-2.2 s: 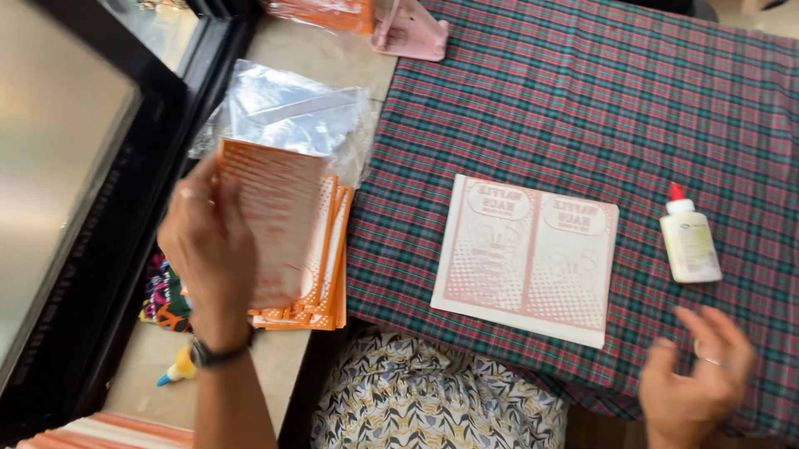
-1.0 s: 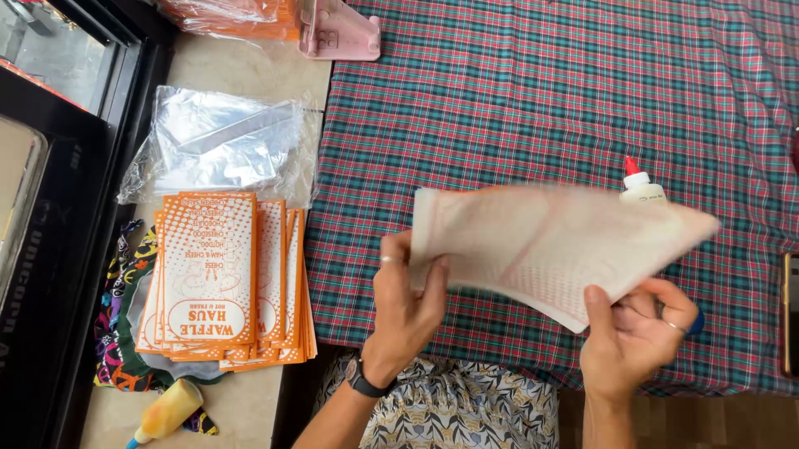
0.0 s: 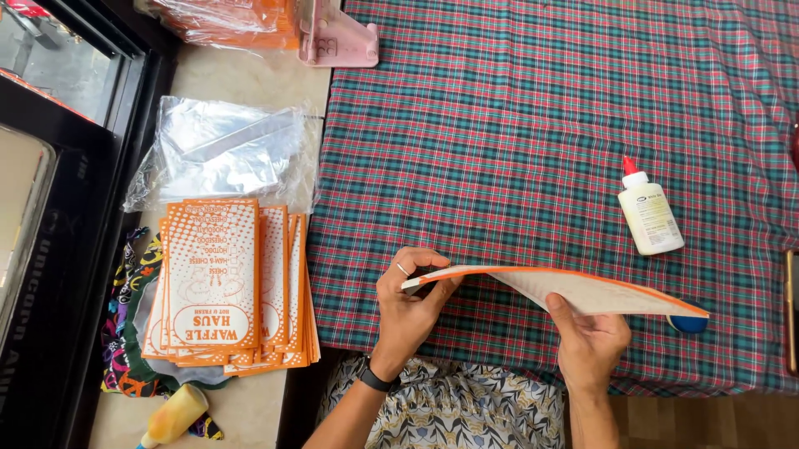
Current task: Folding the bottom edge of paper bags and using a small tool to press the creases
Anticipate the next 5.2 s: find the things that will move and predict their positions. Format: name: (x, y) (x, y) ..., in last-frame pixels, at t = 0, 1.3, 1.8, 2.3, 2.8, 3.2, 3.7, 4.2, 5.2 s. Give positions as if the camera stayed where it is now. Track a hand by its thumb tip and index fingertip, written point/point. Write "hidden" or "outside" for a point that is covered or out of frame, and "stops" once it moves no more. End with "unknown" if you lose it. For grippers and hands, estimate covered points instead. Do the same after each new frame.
stack of unfolded printed paper sheets: (553, 287) (495, 256) stops
single printed paper bag sheet: (553, 288) (494, 254) stops
left hand: (458, 272)/(448, 265) (466, 316)/(467, 311) (466, 313)/(462, 319) (470, 318)/(462, 317) (471, 319)/(463, 313) (471, 320)/(463, 314) (470, 304)/(459, 313) (466, 302)/(464, 308) (459, 309)/(465, 304)
right hand: (552, 299)/(566, 283) (557, 303)/(566, 284) (498, 327)/(502, 308) (497, 325)/(498, 304) (497, 324)/(498, 303) (497, 321)/(499, 303) (495, 317)/(499, 307) (489, 312)/(494, 307) (479, 312)/(482, 305)

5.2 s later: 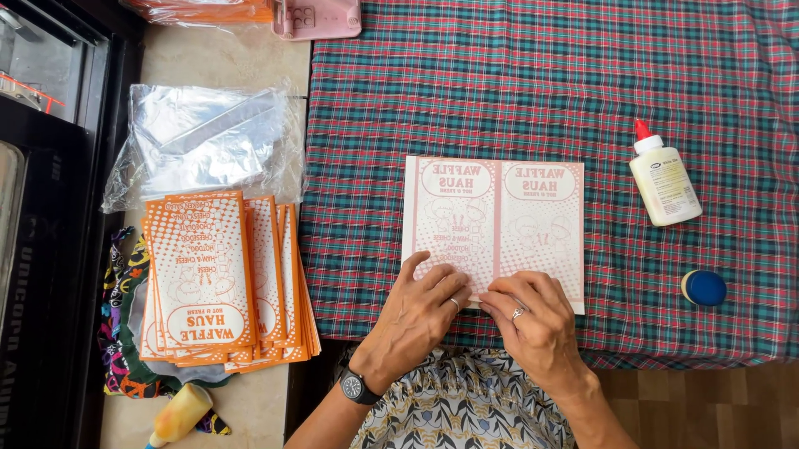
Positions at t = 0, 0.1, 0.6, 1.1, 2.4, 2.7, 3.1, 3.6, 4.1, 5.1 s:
small round blue creasing tool: (703, 288) (703, 288) (703, 288) (703, 288) (703, 288) (703, 288) (703, 288) (703, 288) (703, 288) (537, 298)
left hand: (461, 297)/(467, 291) (442, 300)/(457, 285) (419, 294)/(412, 292) (421, 281)/(407, 291) (472, 331)/(455, 282) (493, 351)/(488, 288) (500, 366)/(496, 290) (497, 371)/(514, 288) (495, 369)/(515, 287) (493, 359)/(507, 288)
right hand: (482, 299)/(484, 293) (483, 299)/(486, 294) (481, 302)/(486, 291) (483, 291)/(493, 285) (498, 293)/(512, 289) (518, 296)/(525, 288) (514, 295)/(524, 288) (537, 299)/(545, 292) (550, 296)/(564, 288) (534, 311)/(543, 296)

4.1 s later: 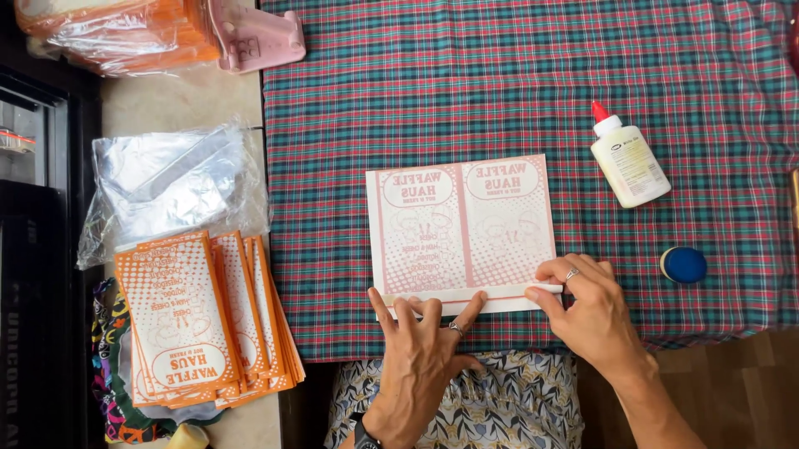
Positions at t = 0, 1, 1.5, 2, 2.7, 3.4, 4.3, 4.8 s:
single printed paper bag sheet: (464, 231) (462, 233) (464, 232) (466, 234) (462, 234) (460, 232) (445, 236) (455, 232)
small round blue creasing tool: (683, 264) (505, 302) (496, 310) (549, 301) (546, 301) (455, 301) (420, 302) hidden
left hand: (482, 374)/(486, 291) (477, 363)/(479, 292) (477, 366)/(479, 293) (480, 364)/(481, 292) (476, 364)/(476, 292) (466, 373)/(437, 294) (460, 372)/(440, 298) (413, 327)/(419, 304)
right hand: (526, 294)/(538, 284) (505, 314)/(511, 298) (493, 314)/(493, 299) (529, 304)/(531, 292) (531, 308)/(533, 297) (452, 318)/(448, 296) (437, 313)/(439, 281) (459, 311)/(456, 307)

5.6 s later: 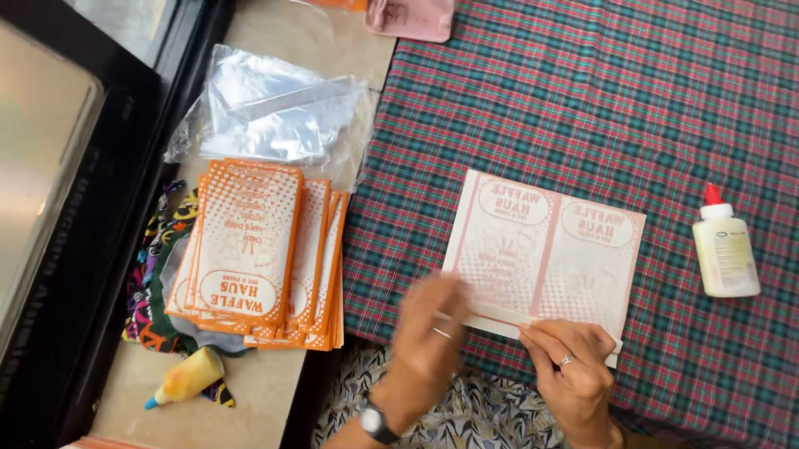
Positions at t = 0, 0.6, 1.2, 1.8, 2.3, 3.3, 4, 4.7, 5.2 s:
single printed paper bag sheet: (547, 259) (549, 257) (549, 258) (540, 244) (537, 242) (539, 241) (536, 240) (537, 241) (542, 244)
left hand: (460, 304)/(469, 285) (441, 298)/(445, 295) (450, 292)/(440, 298) (491, 324)/(504, 315) (533, 334)/(518, 349) (576, 325)/(554, 328) (571, 323)/(556, 318) (568, 325)/(558, 314) (488, 309)/(469, 305)
right hand: (522, 334)/(523, 326) (522, 334)/(521, 327) (476, 298)/(481, 306) (581, 325)/(576, 326) (590, 348)/(596, 338) (599, 342)/(603, 343) (594, 337)/(602, 343) (600, 367)/(581, 353) (586, 367)/(550, 334)

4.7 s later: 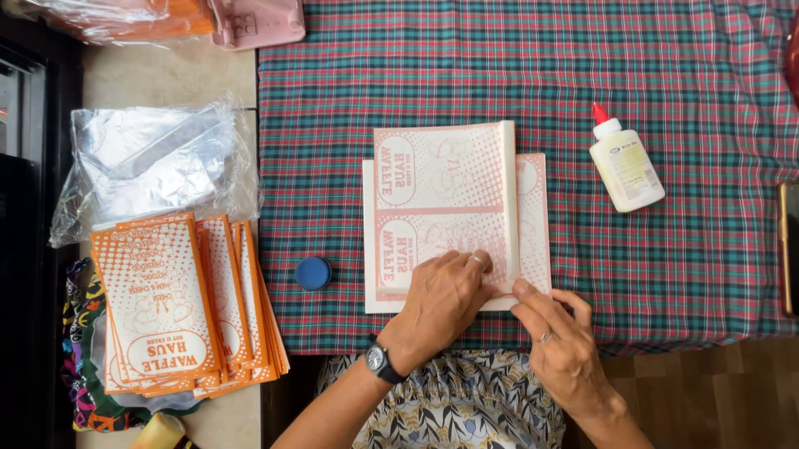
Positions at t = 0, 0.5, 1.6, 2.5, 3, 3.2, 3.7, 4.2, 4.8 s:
left hand: (494, 283)/(481, 276) (414, 292)/(396, 294) (403, 288)/(378, 298) (389, 287)/(376, 291) (334, 282)/(325, 252) (425, 309)/(442, 279) (439, 319)/(436, 297) (487, 323)/(492, 298) (448, 311)/(456, 289)
right hand: (535, 313)/(512, 306) (520, 317)/(476, 298) (503, 314)/(478, 291) (500, 316)/(481, 295) (500, 317)/(478, 293) (498, 317)/(477, 294) (497, 320)/(477, 296) (523, 322)/(516, 292) (537, 322)/(513, 287)

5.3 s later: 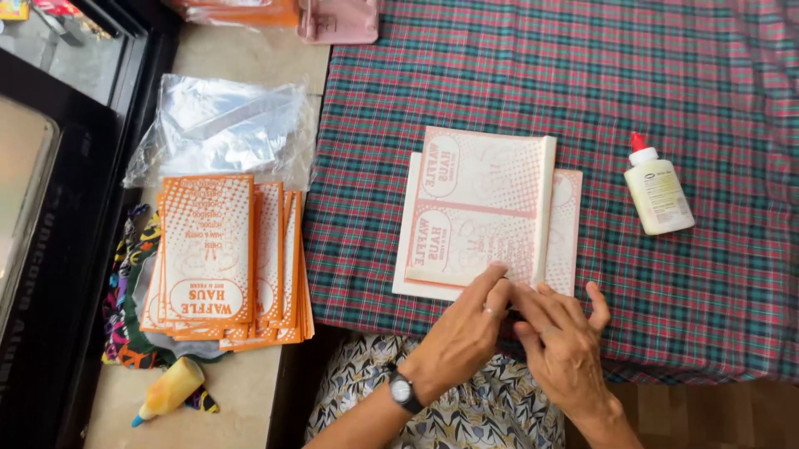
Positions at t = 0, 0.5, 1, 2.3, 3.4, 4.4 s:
single printed paper bag sheet: (481, 208) (483, 209) (474, 209) (447, 266) (440, 281) (451, 304)
small round blue creasing tool: hidden (557, 298) (587, 303) (554, 147) stops
left hand: (489, 311)/(506, 280) (485, 325)/(470, 281) (476, 322)/(457, 285) (473, 340)/(486, 337) (477, 245)/(472, 247) (477, 262)/(468, 254)
right hand: (515, 323)/(512, 287) (538, 308)/(550, 297) (562, 300)/(577, 296) (531, 255)/(523, 261) (497, 333)/(500, 312) (526, 332)/(525, 326)

